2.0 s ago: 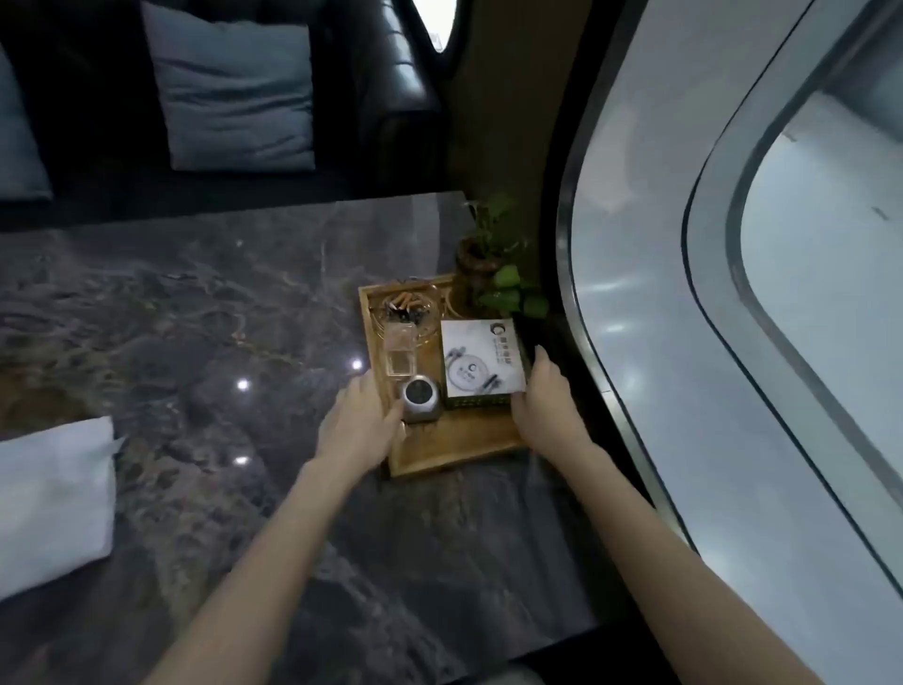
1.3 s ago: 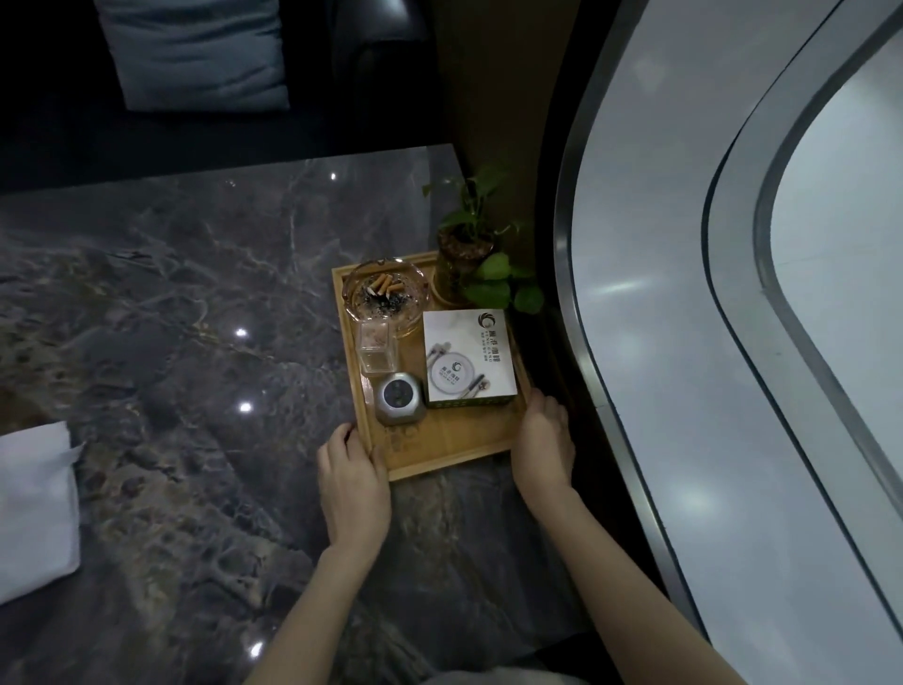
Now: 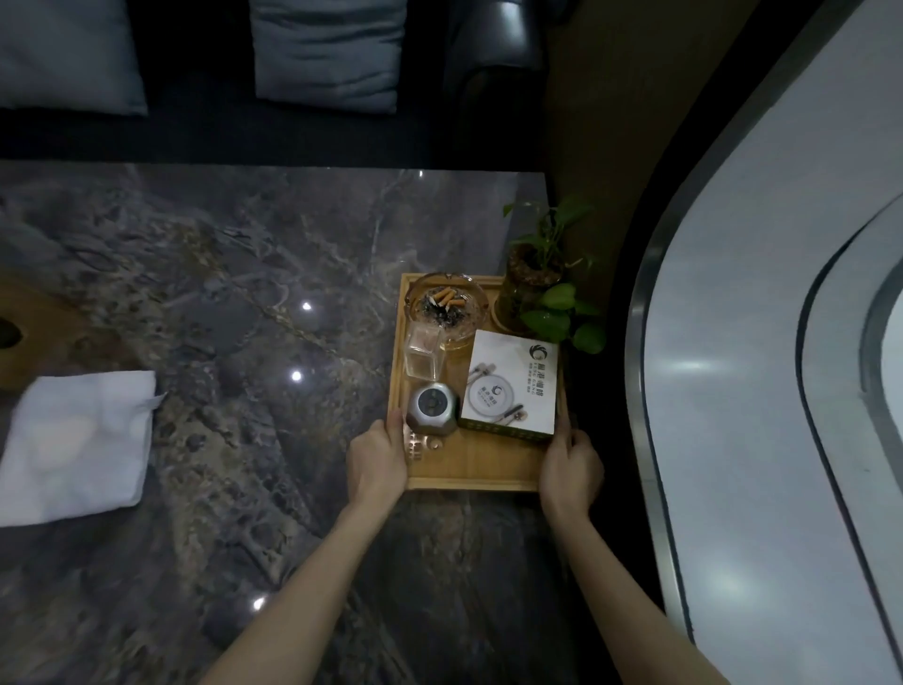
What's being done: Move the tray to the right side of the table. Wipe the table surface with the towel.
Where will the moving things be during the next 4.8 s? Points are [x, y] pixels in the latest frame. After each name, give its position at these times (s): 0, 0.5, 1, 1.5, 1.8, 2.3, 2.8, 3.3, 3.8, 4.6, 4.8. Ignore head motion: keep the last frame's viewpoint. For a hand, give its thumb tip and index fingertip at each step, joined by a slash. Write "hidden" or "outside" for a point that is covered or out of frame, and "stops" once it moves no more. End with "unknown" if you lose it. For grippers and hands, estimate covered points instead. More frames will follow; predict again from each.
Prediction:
wooden tray with plant and small items: [477, 381] [401, 343] [288, 357] [269, 382] [268, 385] [275, 390] [266, 391] stops
white folded towel: [76, 448] [76, 448] [76, 448] [76, 448] [76, 448] [76, 448] [76, 448] [76, 448] [84, 445] [140, 436] [217, 425]
left hand: [392, 402]/[396, 434] [297, 373]/[313, 407] [170, 389]/[198, 411] [152, 411]/[178, 439] [157, 416]/[168, 448] [171, 428]/[176, 448] [165, 429]/[170, 451] [43, 465]/outside [62, 482]/[7, 470] [60, 412]/[72, 407] [146, 377]/[175, 371]
right hand: [568, 416]/[550, 433] [498, 382]/[489, 395] [374, 391]/[363, 419] [347, 415]/[340, 441] [346, 420]/[340, 444] [346, 433]/[352, 454] [327, 407]/[331, 428] [83, 381]/[90, 360] [103, 422]/[120, 385] [165, 405]/[173, 400] [254, 397]/[256, 391]

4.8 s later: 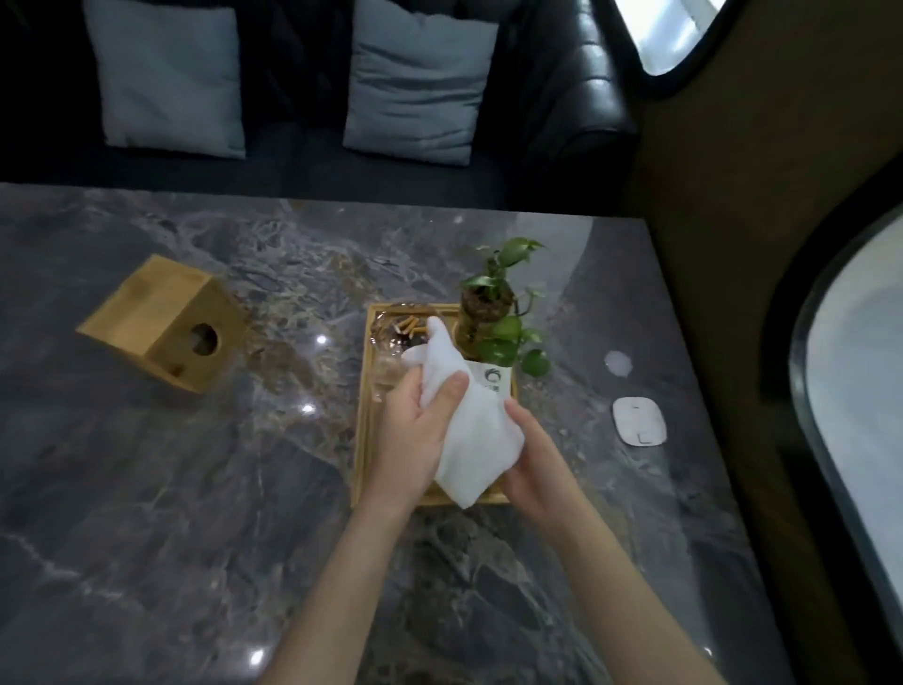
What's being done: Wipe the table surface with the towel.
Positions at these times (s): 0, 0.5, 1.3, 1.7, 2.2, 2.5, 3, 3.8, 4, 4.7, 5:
white folded towel: [467, 419] [643, 439] [649, 338] [627, 345] [618, 305] [595, 324] [625, 329] [618, 356] [631, 375] [551, 437] [399, 489]
left hand: [465, 368]/[466, 366] [606, 397]/[607, 399] [583, 375]/[536, 349] [579, 373]/[534, 353] [576, 372]/[533, 355] [575, 370]/[529, 353] [576, 369]/[531, 356] [582, 376]/[539, 355] [590, 395]/[547, 376] [525, 447]/[527, 422] [357, 495]/[369, 444]
right hand: [500, 395]/[472, 394] [683, 409]/[636, 403] [607, 343]/[609, 333] [590, 355]/[627, 323] [585, 313]/[608, 280] [568, 350]/[567, 309] [609, 349]/[605, 319] [602, 369]/[590, 357] [618, 377]/[616, 388] [630, 376]/[558, 392] [419, 464]/[407, 450]

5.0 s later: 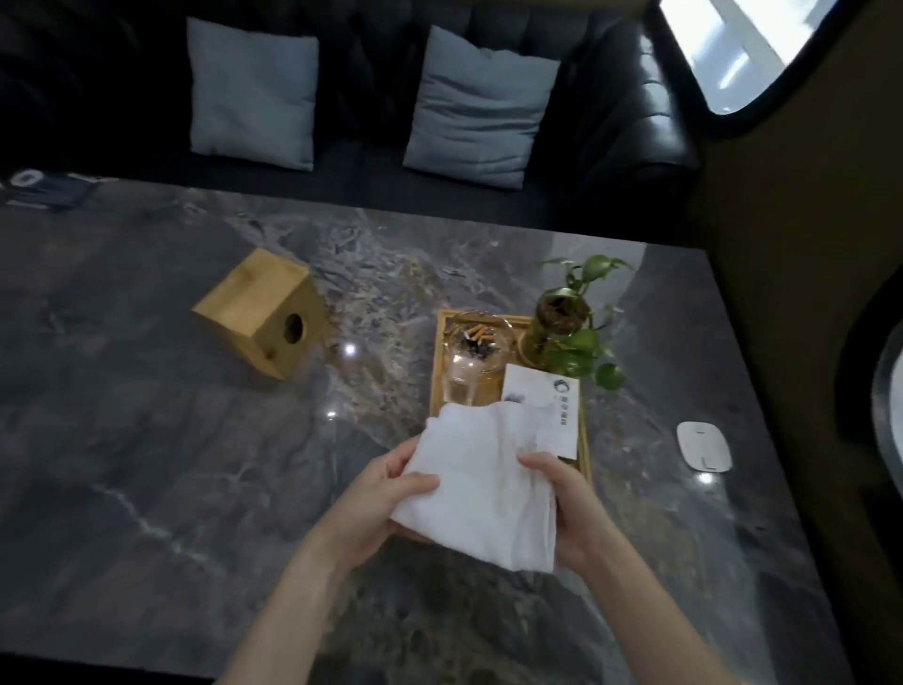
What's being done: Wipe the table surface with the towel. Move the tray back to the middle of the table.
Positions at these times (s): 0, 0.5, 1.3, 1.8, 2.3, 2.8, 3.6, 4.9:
wooden tray with plant and small items: [508, 405] [508, 405] [508, 405] [508, 405] [508, 405] [505, 404] [511, 403] [698, 424]
white folded towel: [483, 482] [351, 421] [343, 468] [327, 470] stops
left hand: [448, 481]/[455, 435] [291, 429]/[292, 389] [277, 520]/[272, 498] [312, 467]/[322, 466] [442, 461]/[423, 448] [432, 457]/[421, 459] [427, 413]/[435, 449] [627, 432]/[623, 466]
right hand: [506, 458]/[486, 447] [372, 408]/[368, 399] [369, 509]/[376, 473] [413, 459]/[406, 449] [584, 471]/[597, 461] [584, 472]/[588, 478] [600, 431]/[581, 460] [794, 459]/[765, 477]

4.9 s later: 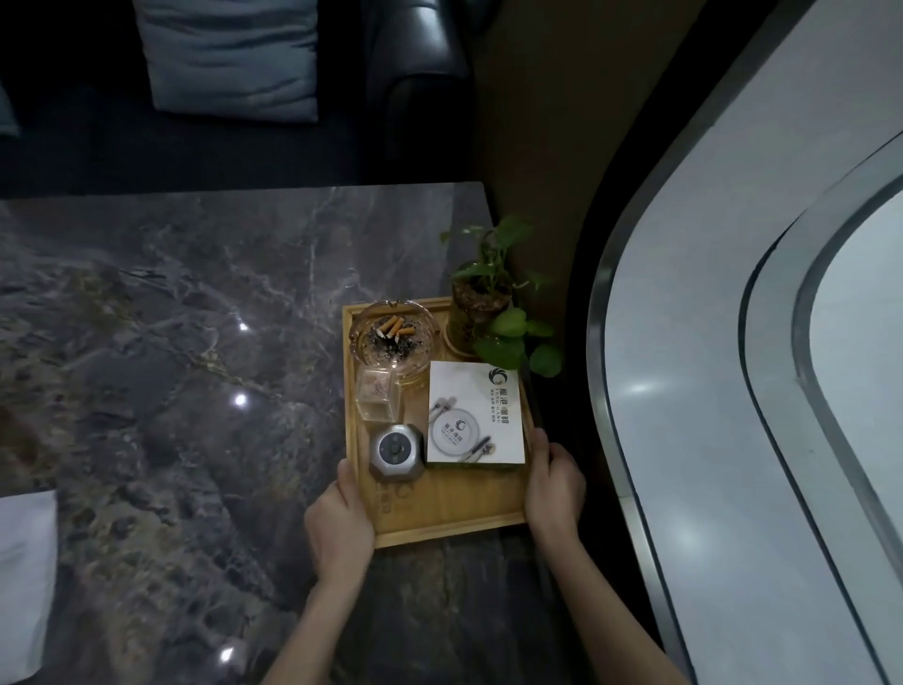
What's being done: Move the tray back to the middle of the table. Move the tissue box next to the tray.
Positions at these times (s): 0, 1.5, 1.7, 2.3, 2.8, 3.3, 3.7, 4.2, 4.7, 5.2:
wooden tray with plant and small items: [439, 418] [446, 423] [445, 421] [461, 382] [462, 370] [463, 366] stops
left hand: [341, 458]/[362, 487] [407, 528]/[356, 479] [418, 538]/[358, 481] [442, 489]/[389, 436] [448, 473]/[394, 422] [446, 466]/[395, 415] [412, 458]/[391, 410] [87, 452]/[112, 446] outside outside
right hand: [543, 431]/[529, 448] [491, 527]/[526, 471] [489, 523]/[528, 480] [512, 467]/[539, 450] [512, 462]/[542, 422] [509, 455]/[538, 416] [484, 454]/[491, 454] [178, 431]/[209, 427] outside outside

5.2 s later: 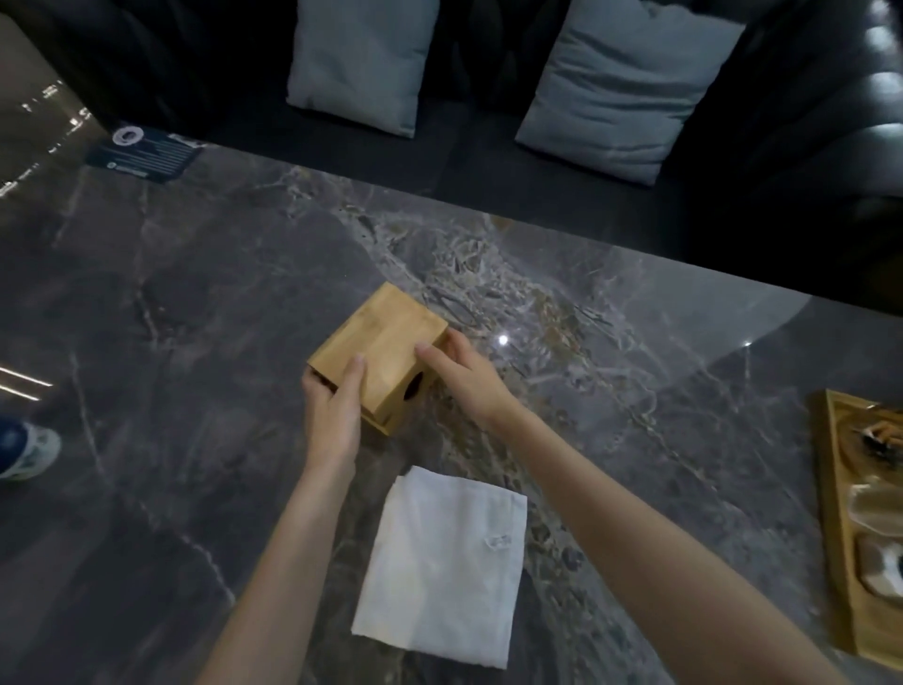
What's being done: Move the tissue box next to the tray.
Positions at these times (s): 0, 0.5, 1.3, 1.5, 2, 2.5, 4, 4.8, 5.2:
wooden tissue box: [380, 354] [437, 355] outside outside outside outside outside outside outside
left hand: [361, 354]/[325, 354] [409, 344]/[380, 346] outside outside outside outside outside outside outside
right hand: [419, 340]/[428, 326] [474, 344]/[485, 329] outside outside outside outside outside outside outside

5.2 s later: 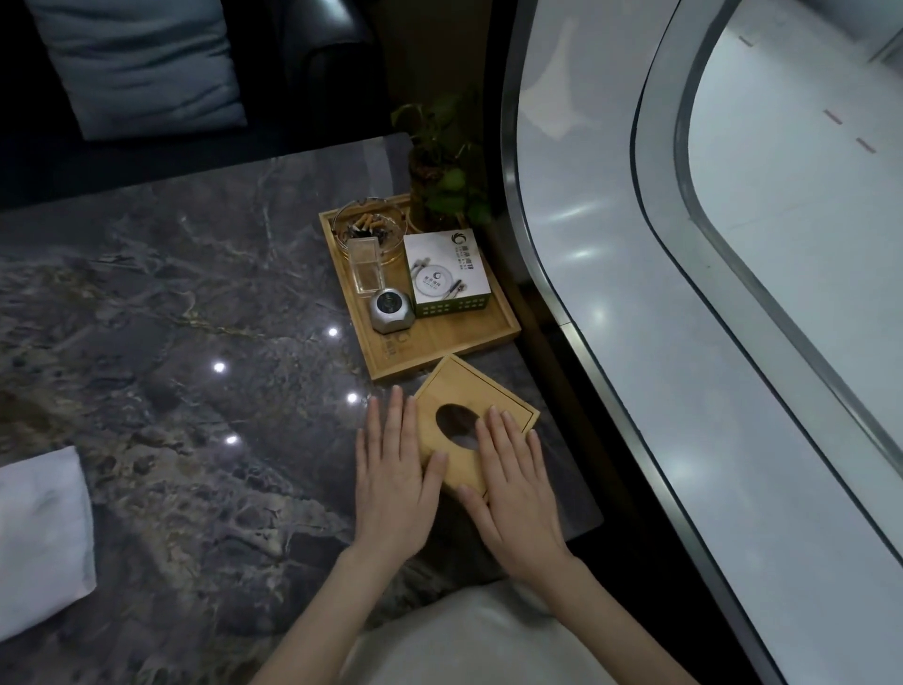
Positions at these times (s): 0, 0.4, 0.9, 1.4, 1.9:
wooden tissue box: [466, 425] [479, 389] [498, 369] [508, 369] [508, 379]
left hand: [442, 451]/[404, 394] [455, 399]/[437, 344] [474, 369]/[471, 318] [485, 366]/[481, 317] [455, 340]/[456, 332]
right hand: [458, 473]/[482, 417] [460, 440]/[487, 390] [465, 415]/[489, 371] [474, 413]/[498, 371] [480, 363]/[468, 353]

